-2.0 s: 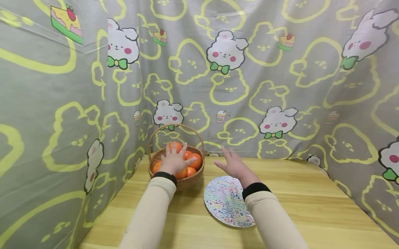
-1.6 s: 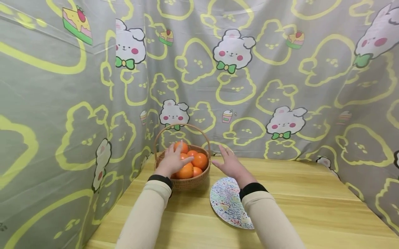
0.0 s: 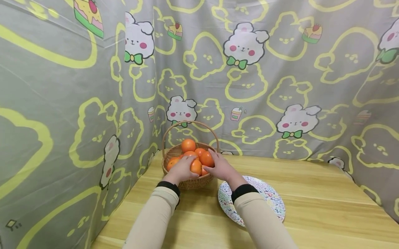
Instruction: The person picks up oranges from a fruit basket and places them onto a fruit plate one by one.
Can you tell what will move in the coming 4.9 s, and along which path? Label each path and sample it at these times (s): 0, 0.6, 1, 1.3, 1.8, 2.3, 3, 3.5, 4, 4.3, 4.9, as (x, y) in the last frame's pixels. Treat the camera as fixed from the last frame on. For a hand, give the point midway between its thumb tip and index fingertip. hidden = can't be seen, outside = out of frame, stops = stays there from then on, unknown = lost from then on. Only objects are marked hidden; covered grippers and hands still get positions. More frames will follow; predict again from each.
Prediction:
orange: (195, 167) (198, 163) (203, 160) (206, 158) (216, 157) (233, 166) (249, 178) (252, 187) stops
left hand: (202, 166) (205, 163) (209, 159) (213, 156) (221, 155) (238, 164) (252, 178) (255, 188) (256, 193) (257, 192) (256, 189)
right hand: (210, 158) (209, 161) (214, 161) (213, 159) (221, 157) (236, 167) (252, 180) (256, 189) stops

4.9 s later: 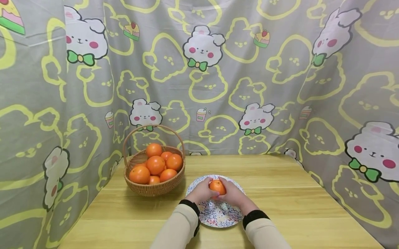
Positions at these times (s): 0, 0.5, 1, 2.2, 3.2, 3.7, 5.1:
left hand: (220, 187) (220, 185) (219, 182) (198, 158) (158, 154) (148, 155) (150, 169)
right hand: (222, 188) (223, 187) (226, 184) (210, 161) (177, 158) (171, 158) (166, 164)

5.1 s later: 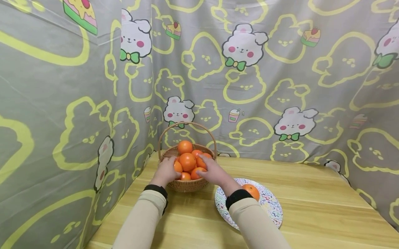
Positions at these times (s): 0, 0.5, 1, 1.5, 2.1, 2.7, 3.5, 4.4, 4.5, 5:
orange: (175, 168) (179, 165) (189, 164) (201, 163) (216, 166) (233, 173) (234, 185) (232, 189) stops
left hand: (184, 166) (187, 162) (196, 159) (208, 158) (222, 162) (238, 170) (238, 185) (237, 191) stops
right hand: (200, 163) (200, 164) (201, 164) (206, 163) (220, 167) (236, 175) (237, 187) (236, 192) stops

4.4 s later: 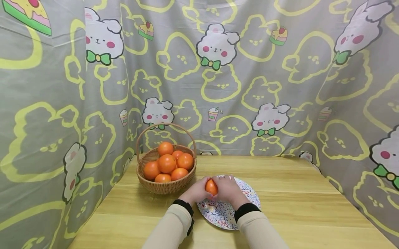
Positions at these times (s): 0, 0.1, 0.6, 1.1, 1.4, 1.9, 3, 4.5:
left hand: (216, 188) (216, 188) (216, 188) (216, 187) (217, 186) (215, 178) (194, 160) (173, 162)
right hand: (215, 190) (215, 189) (215, 188) (215, 188) (216, 187) (216, 178) (200, 162) (182, 163)

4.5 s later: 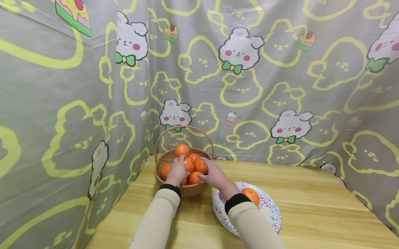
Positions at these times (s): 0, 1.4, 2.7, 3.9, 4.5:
orange: (186, 165) (190, 162) (221, 171) (225, 199) (223, 199)
left hand: (192, 165) (194, 160) (225, 170) (229, 199) (226, 199)
right hand: (201, 166) (203, 167) (227, 171) (230, 199) (227, 200)

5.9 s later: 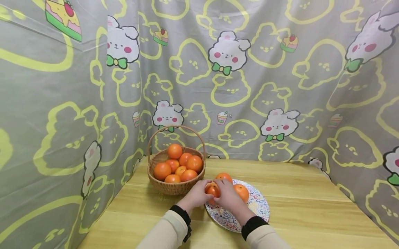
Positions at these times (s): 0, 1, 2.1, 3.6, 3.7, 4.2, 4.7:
orange: (189, 176) (189, 176) (189, 176) (190, 176) (190, 176) (189, 172) (189, 166)
left hand: (217, 189) (207, 164) (194, 164) (196, 174) (196, 173) (195, 170) (193, 160)
right hand: (217, 190) (208, 165) (199, 161) (200, 168) stops

